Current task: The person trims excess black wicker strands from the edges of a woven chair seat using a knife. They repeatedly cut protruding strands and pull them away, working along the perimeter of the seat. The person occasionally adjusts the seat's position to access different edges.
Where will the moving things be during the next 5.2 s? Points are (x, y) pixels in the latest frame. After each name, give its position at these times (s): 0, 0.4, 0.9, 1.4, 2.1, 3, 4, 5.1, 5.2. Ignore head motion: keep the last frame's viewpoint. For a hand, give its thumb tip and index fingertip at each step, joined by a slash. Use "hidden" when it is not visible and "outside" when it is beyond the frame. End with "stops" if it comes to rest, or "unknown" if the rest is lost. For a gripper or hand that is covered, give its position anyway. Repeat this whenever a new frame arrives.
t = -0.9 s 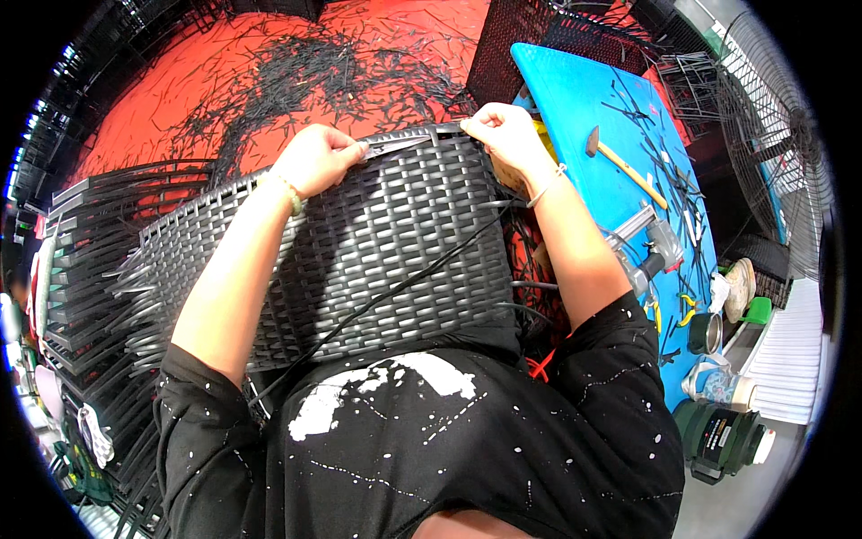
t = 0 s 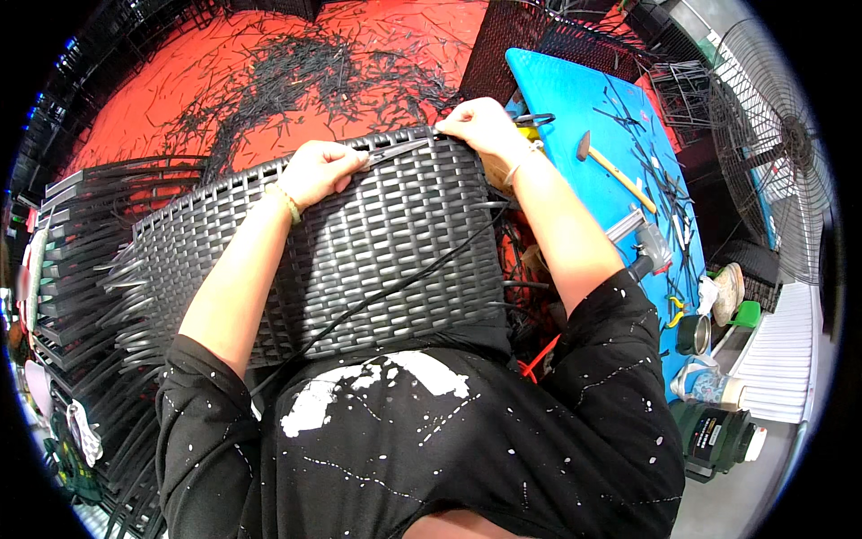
flat metal weaving knife: (393, 151) (389, 154) (385, 156) (388, 156) (364, 158) stops
long black wicker strand: (434, 132) (440, 129) (398, 135) (399, 135) (398, 134) (393, 142) (396, 148) (442, 132) (435, 134)
woven black wicker chair seat: (345, 249) (336, 248) (330, 255) (328, 256) (322, 255) (317, 258) (316, 257) (323, 256) (324, 256)
left hand: (365, 157)/(364, 171) (365, 160)/(361, 176) (369, 162)/(367, 175) (373, 159)/(373, 174) (342, 163)/(339, 183) (340, 165)/(337, 187) stops
right hand: (438, 126)/(450, 131) (448, 131)/(457, 128) (409, 147)/(400, 129) (412, 148)/(407, 137) (397, 126)/(391, 123) (415, 151)/(399, 145) (428, 165)/(409, 158) (450, 124)/(451, 134) (440, 128)/(441, 136)

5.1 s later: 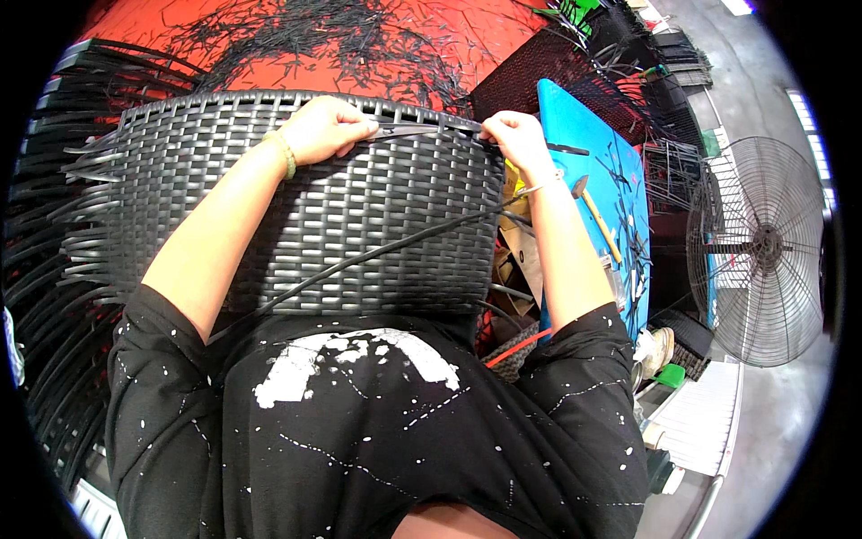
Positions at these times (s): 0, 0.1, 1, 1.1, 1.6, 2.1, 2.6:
flat metal weaving knife: (399, 131) (398, 131) (319, 60) (352, 56) (420, 90) (286, 12) (64, 124)
long black wicker strand: (474, 131) (467, 130) (463, 122) (465, 123) (458, 121) (374, 87) (241, 99)
woven black wicker chair seat: (318, 209) (319, 209) (335, 212) (348, 211) (363, 210) (356, 214) (365, 212)
left hand: (375, 128)/(356, 147) (372, 129)/(361, 145) (315, 89)/(299, 104) (350, 90)/(332, 97) (416, 107)/(396, 112) (268, 32)/(250, 37) (62, 141)/(55, 154)
right hand: (484, 127)/(480, 136) (475, 126)/(471, 134) (502, 148)/(524, 126) (504, 167)/(526, 150) (453, 212)/(478, 181) (444, 226)/(464, 187) (477, 227)/(490, 193)

